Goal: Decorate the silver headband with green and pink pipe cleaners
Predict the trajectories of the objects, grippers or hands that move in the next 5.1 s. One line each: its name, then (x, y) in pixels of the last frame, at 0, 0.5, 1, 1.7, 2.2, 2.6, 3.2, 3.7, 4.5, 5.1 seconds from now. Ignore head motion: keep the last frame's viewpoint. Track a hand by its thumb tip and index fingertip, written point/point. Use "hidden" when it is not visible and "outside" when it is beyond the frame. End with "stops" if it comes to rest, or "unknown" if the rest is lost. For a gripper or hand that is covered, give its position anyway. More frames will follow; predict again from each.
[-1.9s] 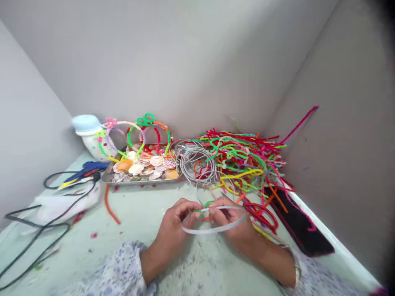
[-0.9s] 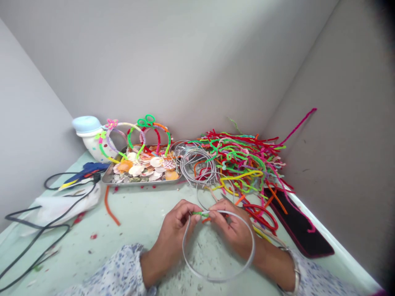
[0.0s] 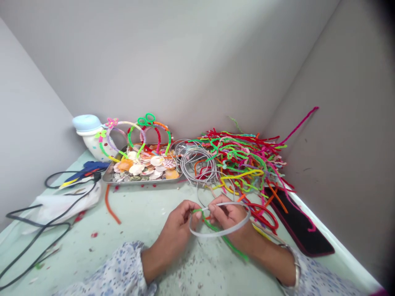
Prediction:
silver headband: (220, 220) (214, 212) (212, 214) (213, 206) (211, 203) (207, 189) (206, 183) (206, 182) (206, 184) (207, 192)
green pipe cleaner: (222, 237) (219, 249) (213, 248) (217, 245) (206, 240) (206, 233) (200, 192) (202, 190) (204, 190) (196, 192)
left hand: (203, 210)/(202, 215) (201, 211)/(198, 223) (201, 211)/(197, 225) (199, 210)/(196, 225) (201, 209)/(199, 224) (199, 208)/(198, 223) (203, 214)/(202, 214) (203, 211)/(200, 215) (205, 213)/(199, 215) (205, 213)/(196, 216)

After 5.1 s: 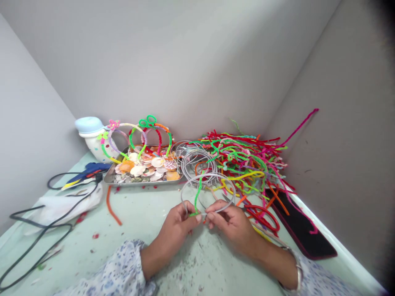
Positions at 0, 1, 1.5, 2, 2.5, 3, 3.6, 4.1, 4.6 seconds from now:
silver headband: (208, 193) (212, 209) (209, 220) (213, 205) (209, 218) (206, 212) (205, 207) (207, 196) (208, 195)
green pipe cleaner: (197, 193) (197, 192) (200, 194) (201, 191) (202, 194) (202, 195) (204, 196) (205, 193) (207, 194)
left hand: (206, 214)/(197, 218) (201, 213)/(195, 221) (200, 214)/(196, 222) (201, 211)/(198, 219) (198, 214)/(196, 220) (197, 215)/(193, 221) (199, 208)/(194, 222) (199, 207)/(193, 207) (198, 209)/(198, 208)
right hand: (208, 214)/(207, 216) (209, 212)/(208, 219) (211, 219)/(206, 220) (211, 211)/(208, 213) (211, 216)/(206, 217) (212, 217)/(208, 219) (216, 213)/(210, 213) (217, 209)/(213, 210) (217, 209)/(213, 208)

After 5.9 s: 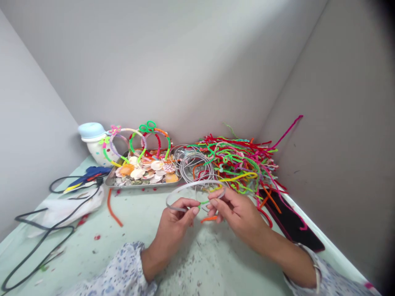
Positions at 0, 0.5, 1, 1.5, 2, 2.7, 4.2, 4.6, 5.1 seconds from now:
silver headband: (196, 196) (192, 195) (193, 195) (194, 193) (194, 195) (197, 191) (202, 187) stops
green pipe cleaner: (206, 202) (203, 208) (225, 226) (223, 224) (216, 222) (214, 215) (198, 193) (202, 189) (198, 190)
left hand: (199, 207)/(199, 207) (199, 209)/(200, 209) (203, 213)/(202, 214) (203, 211)/(201, 216) (205, 213)/(202, 219) (204, 212)/(200, 220) (197, 209)/(195, 211) (196, 209)/(195, 204) (197, 209)/(195, 209)

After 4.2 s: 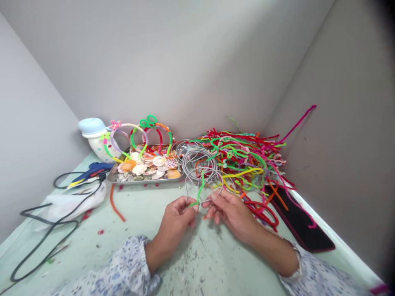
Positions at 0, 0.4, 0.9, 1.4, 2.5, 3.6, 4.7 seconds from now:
silver headband: (204, 183) (205, 180) (204, 180) (205, 180) (203, 183) (210, 185) (215, 197)
green pipe cleaner: (201, 189) (205, 185) (200, 186) (203, 187) (200, 188) (203, 192) (201, 206)
right hand: (211, 195)/(210, 201) (212, 195)/(210, 200) (210, 196)/(209, 202) (210, 196)/(209, 202) (210, 203)/(206, 207) (210, 210)/(206, 204) (208, 210)/(201, 206)

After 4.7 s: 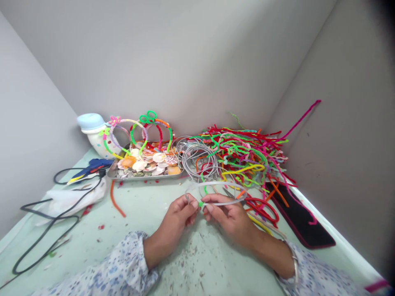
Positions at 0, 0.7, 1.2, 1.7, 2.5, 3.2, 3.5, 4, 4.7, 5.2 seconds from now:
silver headband: (216, 193) (220, 215) (219, 212) (225, 221) (219, 230) (219, 226) (221, 221) (221, 235) (190, 183) (206, 186)
green pipe cleaner: (202, 201) (202, 196) (202, 196) (205, 203) (203, 200) (203, 203) (204, 205) (205, 209) (203, 215) (207, 226)
left hand: (200, 201)/(196, 210) (204, 204)/(199, 213) (203, 202)/(196, 213) (203, 203)/(200, 213) (201, 201)/(200, 207) (199, 199)/(203, 204) (199, 201)/(202, 206) (200, 201)/(202, 210) (193, 188)/(194, 199) (203, 199)/(201, 210)
right hand: (208, 206)/(202, 202) (208, 202)/(204, 205) (209, 203)/(204, 205) (209, 201)/(205, 205) (209, 205)/(206, 201) (214, 201)/(209, 201) (214, 200)/(210, 199) (216, 203)/(210, 202) (209, 208)/(200, 204) (215, 201)/(210, 200)

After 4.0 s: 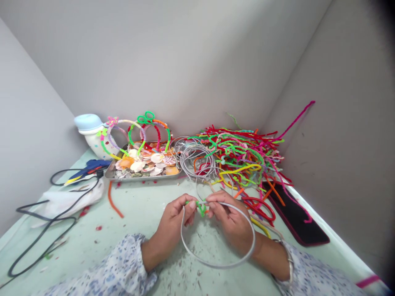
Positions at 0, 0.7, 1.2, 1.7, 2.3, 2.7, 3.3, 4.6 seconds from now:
silver headband: (218, 234) (187, 184) (203, 186) (203, 188) (201, 182) (201, 181) (203, 184) (205, 192)
green pipe cleaner: (202, 209) (200, 215) (204, 227) (204, 233) (203, 233) (200, 234) (197, 233) (190, 204)
left hand: (198, 201)/(199, 210) (190, 189)/(192, 200) (200, 200)/(198, 210) (201, 204)/(200, 211) (200, 206)/(200, 211) (200, 211)/(198, 207) (201, 209)/(196, 207) (202, 206)/(191, 210)
right hand: (213, 203)/(207, 202) (206, 209)/(198, 205) (212, 201)/(207, 201) (210, 200)/(206, 202) (210, 198)/(208, 203) (209, 198)/(208, 205) (210, 198)/(207, 204) (207, 200)/(203, 205)

